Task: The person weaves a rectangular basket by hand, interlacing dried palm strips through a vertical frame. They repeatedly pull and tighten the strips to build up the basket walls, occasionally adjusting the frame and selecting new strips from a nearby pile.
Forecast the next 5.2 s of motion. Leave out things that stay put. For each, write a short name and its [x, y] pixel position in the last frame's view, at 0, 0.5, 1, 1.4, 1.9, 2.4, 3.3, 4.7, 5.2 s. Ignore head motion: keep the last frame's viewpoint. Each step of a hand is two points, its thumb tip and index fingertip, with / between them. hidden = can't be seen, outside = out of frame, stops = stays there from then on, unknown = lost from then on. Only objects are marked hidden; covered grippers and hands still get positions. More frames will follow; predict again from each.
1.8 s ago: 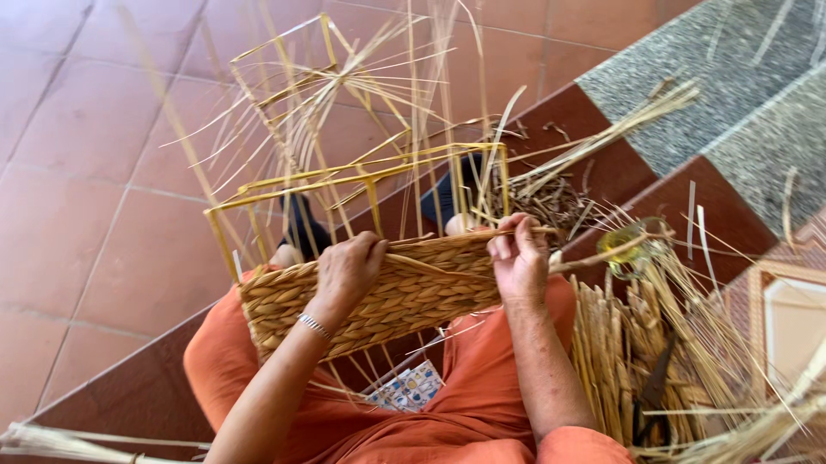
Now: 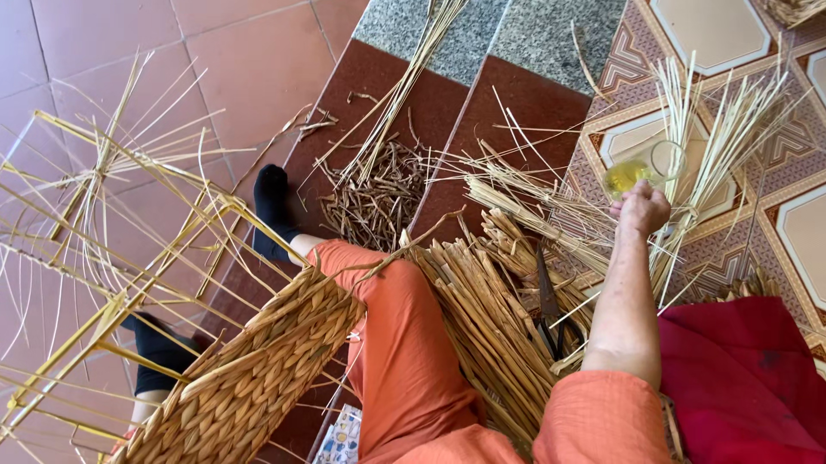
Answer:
woven rectangular basket on yellow frame: hidden [188, 365] [214, 363] [234, 345] [222, 342] [228, 342] [227, 352] [237, 348] [222, 362]
glass mug of yellow drink: [641, 170] [627, 173] [599, 201] stops
dried palm strip: hidden hidden [507, 247] [365, 200] [352, 282] [340, 272] [292, 230] [310, 308] [326, 220]
right hand: [644, 180]/[633, 189] [617, 191]/[630, 195] [494, 258]/[500, 256] [368, 212]/[373, 206] [250, 307]/[244, 297] [242, 321]/[241, 312] [267, 271]/[281, 250] [324, 308]/[318, 296] [276, 262]/[269, 256]

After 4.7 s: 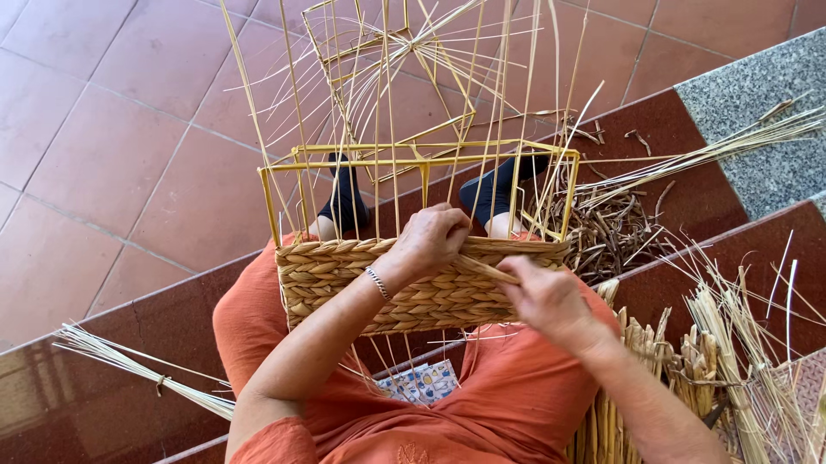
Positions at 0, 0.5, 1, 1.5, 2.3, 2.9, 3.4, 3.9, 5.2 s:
woven rectangular basket on yellow frame: [423, 255] [415, 257] [414, 258] [412, 257] [403, 254] [406, 258] [401, 253] stops
dried palm strip: [497, 272] [587, 220] [518, 229] [573, 239] [566, 261] [540, 241] [536, 240] [551, 257] [582, 243]
left hand: [460, 230]/[463, 229] [458, 249]/[462, 239] [460, 251]/[469, 226] [450, 243]/[448, 237] [467, 222]/[470, 222] [488, 249]/[472, 247] [462, 239]/[461, 235] [466, 221]/[466, 198] [477, 245]/[478, 238]
right hand: [505, 280]/[506, 267] [518, 220]/[518, 212] [522, 232]/[520, 234] [483, 237]/[502, 233] [516, 265]/[524, 260] [538, 236]/[551, 235] [490, 235]/[513, 236] [513, 253]/[513, 241] [503, 235]/[528, 231]

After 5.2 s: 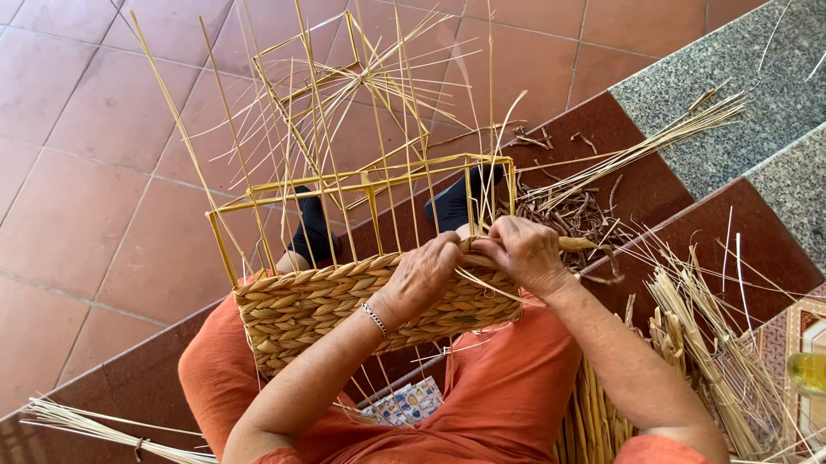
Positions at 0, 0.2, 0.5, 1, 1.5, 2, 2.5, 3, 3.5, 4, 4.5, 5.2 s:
dried palm strip: [549, 244] [555, 266] [550, 264] [618, 224] [531, 282] [525, 276] [518, 264] [623, 217] [534, 235] [533, 245] [650, 232] [502, 149]
left hand: [451, 257]/[452, 250] [456, 238]/[447, 230] [452, 230]/[447, 205] [468, 257]/[479, 238] [476, 243]/[475, 234] [470, 232]/[461, 218] [473, 232]/[475, 225] [509, 263]/[488, 254] [489, 241]/[486, 233] [484, 226]/[467, 189] [498, 245]/[500, 234] [497, 234]/[488, 244]
right hand: [475, 244]/[498, 237] [485, 251]/[500, 247] [503, 263]/[511, 252] [517, 234]/[522, 230] [510, 237]/[520, 233] [511, 248]/[514, 244] [511, 271]/[515, 261] [524, 227]/[527, 225] [506, 243]/[516, 227] [521, 254]/[534, 239] [552, 223]/[561, 214] [508, 196]/[491, 191]

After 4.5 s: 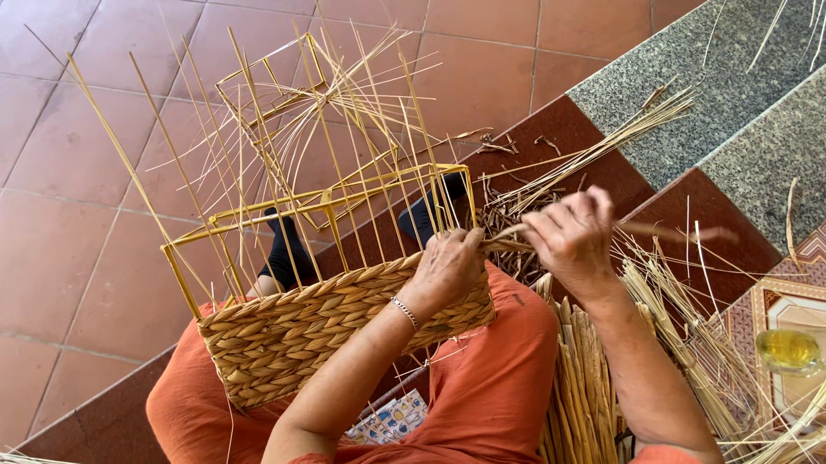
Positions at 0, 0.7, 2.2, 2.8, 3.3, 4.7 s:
dried palm strip: [607, 227] [464, 160] [410, 170] [391, 197] [485, 362] [493, 357]
left hand: [469, 252]/[470, 241] [468, 242]/[460, 252] [458, 229]/[470, 236] [443, 246]/[454, 254] [475, 309]/[483, 292] [298, 287]/[320, 293]
right hand: [516, 226]/[523, 217] [473, 204]/[457, 200] [491, 270]/[494, 257] [492, 239]/[489, 242] [476, 231]/[477, 223] [475, 238]/[476, 235]

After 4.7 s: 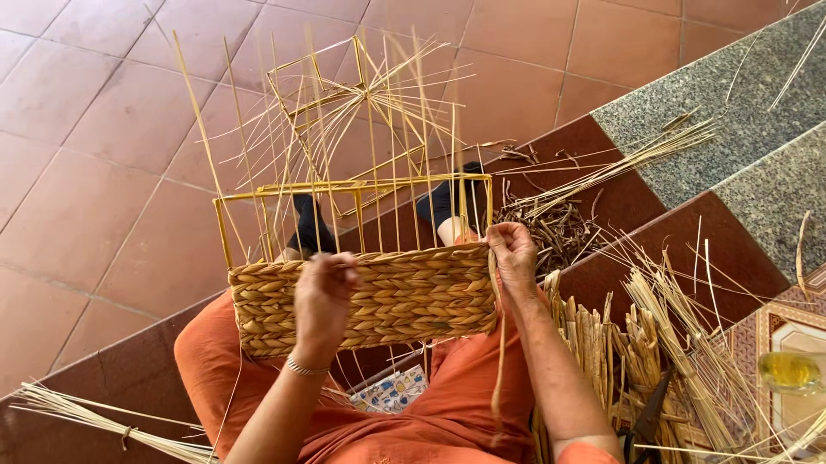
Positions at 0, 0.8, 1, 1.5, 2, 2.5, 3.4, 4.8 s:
woven rectangular basket on yellow frame: [361, 275] [343, 282] [344, 279] [347, 279] [337, 269] [354, 265] [354, 275] [370, 267]
dried palm strip: [499, 342] [453, 190] [445, 193] [422, 297] [431, 288] [442, 288] stops
dried palm strip: hidden hidden hidden hidden hidden [556, 326] [485, 367] hidden
left hand: [321, 254]/[341, 262] [451, 233]/[446, 221] [459, 230]/[451, 227] [401, 248]/[408, 240] [361, 250]/[350, 249] [365, 256]/[352, 238] [457, 259]/[457, 258] outside
right hand: [491, 229]/[493, 225] [474, 247]/[472, 228] [476, 240]/[472, 230] [468, 245]/[465, 239] [491, 236]/[490, 233] [556, 279]/[566, 279] [474, 270]/[473, 255] [503, 231]/[502, 223]

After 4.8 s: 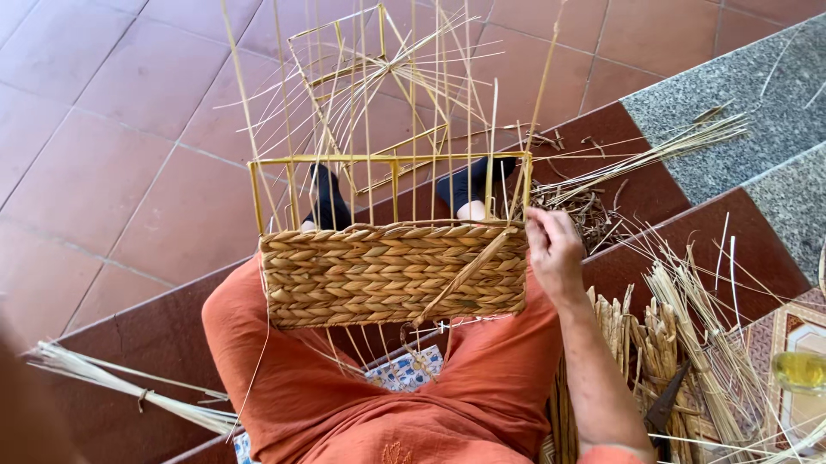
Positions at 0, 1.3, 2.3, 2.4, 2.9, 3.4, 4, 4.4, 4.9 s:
woven rectangular basket on yellow frame: [392, 251] [379, 249] stops
dried palm strip: [465, 273] [448, 304] [449, 175] [413, 181] [428, 267] [437, 259] [431, 270] [426, 277] [421, 286]
dried palm strip: hidden [330, 250] [329, 274] [322, 297] [295, 303] [304, 302] [344, 214] [349, 220] [305, 226]
left hand: [35, 122]/[33, 120] [472, 282]/[497, 256] [452, 197]/[463, 208] [447, 220]/[468, 230] [411, 234]/[425, 224] [396, 263]/[409, 250] [441, 245]/[453, 237] [460, 199]/[455, 200] [411, 234]/[406, 207]
right hand: [526, 224]/[525, 216] [491, 210]/[491, 203] [485, 224]/[483, 214] [481, 222]/[480, 218] [479, 221]/[482, 221] [478, 209]/[478, 198] [473, 225]/[468, 219] [478, 217]/[472, 211] [462, 227]/[462, 224]

